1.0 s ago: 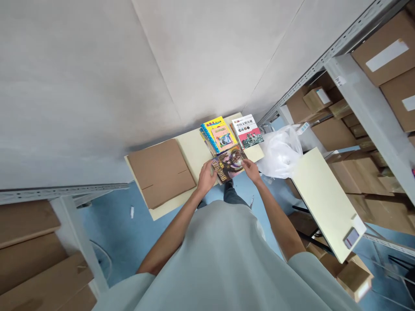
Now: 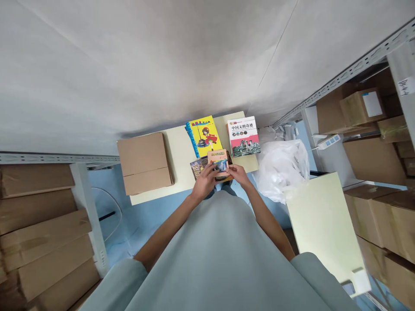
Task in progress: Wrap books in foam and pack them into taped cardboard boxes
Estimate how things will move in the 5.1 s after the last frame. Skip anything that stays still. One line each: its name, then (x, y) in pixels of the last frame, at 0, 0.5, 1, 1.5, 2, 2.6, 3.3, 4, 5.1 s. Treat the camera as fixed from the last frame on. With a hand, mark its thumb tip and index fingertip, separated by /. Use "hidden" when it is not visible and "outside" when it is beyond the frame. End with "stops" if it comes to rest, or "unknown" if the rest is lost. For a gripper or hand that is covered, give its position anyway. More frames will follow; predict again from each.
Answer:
small orange book: (219, 163) (215, 173) (246, 182) (321, 241) (382, 272) (407, 287) (403, 284) (400, 288) (410, 297)
left hand: (216, 177)/(220, 171) (211, 176)/(209, 172) (238, 183)/(237, 183) (308, 235)/(297, 225) (375, 271)/(359, 255) (397, 274)/(378, 253) (400, 285)/(382, 265) (400, 283)/(379, 255) (412, 294)/(390, 275)
right hand: (223, 168)/(224, 169) (217, 182)/(223, 181) (247, 195)/(248, 193) (314, 254)/(306, 243) (379, 285)/(370, 273) outside/(390, 276) outside/(392, 278) outside/(386, 279) outside/(403, 293)

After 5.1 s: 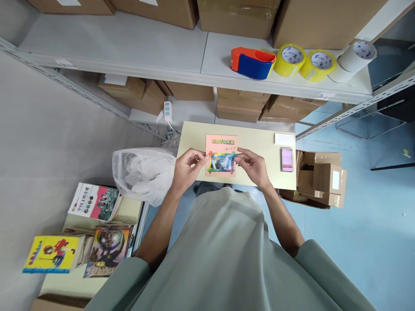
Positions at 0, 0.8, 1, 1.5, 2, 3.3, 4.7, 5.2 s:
small orange book: (221, 155) (220, 154) (217, 156) (217, 148) (224, 142) (191, 141) stops
left hand: (210, 157)/(203, 160) (207, 157)/(205, 155) (208, 152)/(203, 159) (201, 142)/(203, 155) (220, 146)/(222, 142) (159, 159)/(161, 151) (127, 170)/(129, 172) (148, 189)/(152, 184)
right hand: (234, 159)/(234, 151) (231, 159)/(229, 154) (228, 153)/(230, 162) (237, 142)/(229, 155) (227, 145)/(227, 142) (191, 150)/(199, 148) (118, 172)/(129, 168) (157, 171)/(158, 173)

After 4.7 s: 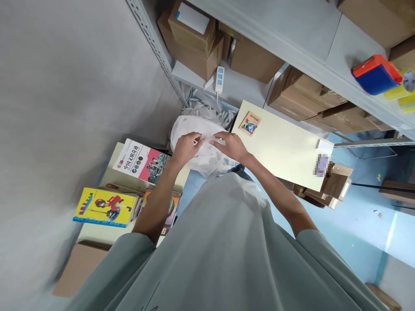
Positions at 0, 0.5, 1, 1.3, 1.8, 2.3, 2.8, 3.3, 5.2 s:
long white foam sheet: hidden hidden (207, 146) (222, 138) (215, 159) (210, 158) (211, 156) (275, 119) (275, 156)
left hand: (204, 140)/(203, 142) (205, 161)/(207, 157) (194, 142)/(196, 144) (205, 119)/(207, 120) (197, 150)/(203, 150) (200, 156)/(201, 154) (206, 150)/(197, 133) (234, 131)/(238, 119) unknown
right hand: (208, 141)/(210, 139) (223, 146)/(221, 149) (222, 137)/(220, 137) (222, 131)/(221, 123) (218, 151)/(218, 152) (208, 138)/(206, 130) (216, 149)/(211, 146) (324, 132)/(316, 117) (314, 163)/(312, 165)

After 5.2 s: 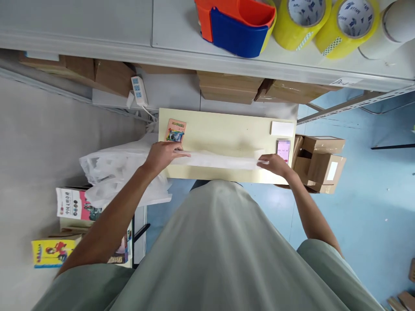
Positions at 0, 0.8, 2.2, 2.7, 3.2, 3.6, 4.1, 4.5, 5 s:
small orange book: (175, 132) (175, 132) (175, 132) (175, 132) (175, 132) (172, 132) (170, 127) (198, 126) (248, 156)
long white foam sheet: (220, 161) (218, 146) (220, 145) (219, 146) (217, 150) stops
right hand: (257, 163)/(257, 164) (259, 142)/(261, 136) (232, 151)/(239, 139) (229, 152)/(239, 138) (204, 150)/(212, 136) (225, 157)/(234, 143) (223, 160)/(232, 147) (228, 157)/(238, 144) (255, 163)/(252, 165)

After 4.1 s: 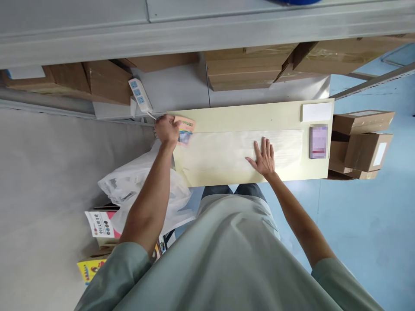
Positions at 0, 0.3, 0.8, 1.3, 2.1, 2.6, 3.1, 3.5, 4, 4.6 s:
small orange book: (184, 130) (218, 126) (275, 150) (269, 148) (270, 144) (270, 147) (269, 145) (271, 146) (257, 150) (252, 146)
long white foam sheet: (239, 153) (239, 153) (239, 153) (239, 153) (232, 146) (231, 147) (228, 144) (226, 143) (222, 146) (220, 146)
left hand: (177, 120)/(175, 120) (215, 119)/(205, 122) (273, 143)/(267, 143) (264, 142)/(262, 140) (259, 145)/(257, 142) (261, 156)/(264, 156) (280, 158)/(267, 151) (275, 159)/(268, 156) (259, 162)/(260, 163) (246, 157)/(247, 159)
right hand: (246, 158)/(255, 141) (254, 155)/(263, 138) (286, 157)/(281, 160) (294, 155)/(292, 154) (267, 158)/(264, 151) (273, 148)/(267, 141) (273, 142)/(267, 136) (284, 145)/(269, 139) (257, 135)/(261, 134) (255, 134)/(253, 126)

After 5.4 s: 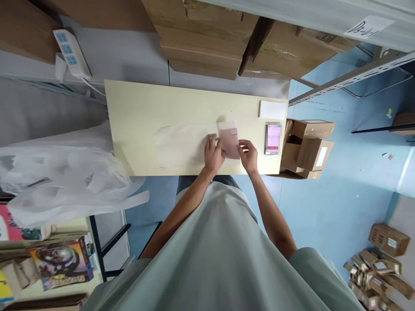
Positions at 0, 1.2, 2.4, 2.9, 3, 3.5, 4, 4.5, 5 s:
small orange book: (229, 142) (216, 145) (217, 144) (218, 146) (221, 146) (211, 143) (205, 146) (195, 142) (133, 115)
long white foam sheet: (197, 144) (195, 143) (208, 146) (212, 146) (215, 147) (211, 143) (205, 146) (195, 142) (133, 115)
left hand: (221, 151)/(223, 139) (206, 153)/(209, 139) (199, 157)/(200, 144) (211, 160)/(219, 151) (213, 160)/(221, 151) (200, 149)/(204, 145) (192, 157)/(194, 149) (186, 153)/(191, 142) (129, 124)/(130, 117)
right hand: (237, 145)/(237, 143) (223, 149)/(225, 145) (213, 153)/(212, 147) (229, 149)/(229, 149) (231, 150)/(230, 150) (207, 153)/(209, 151) (204, 151)/(203, 149) (209, 151)/(209, 145) (156, 125)/(154, 119)

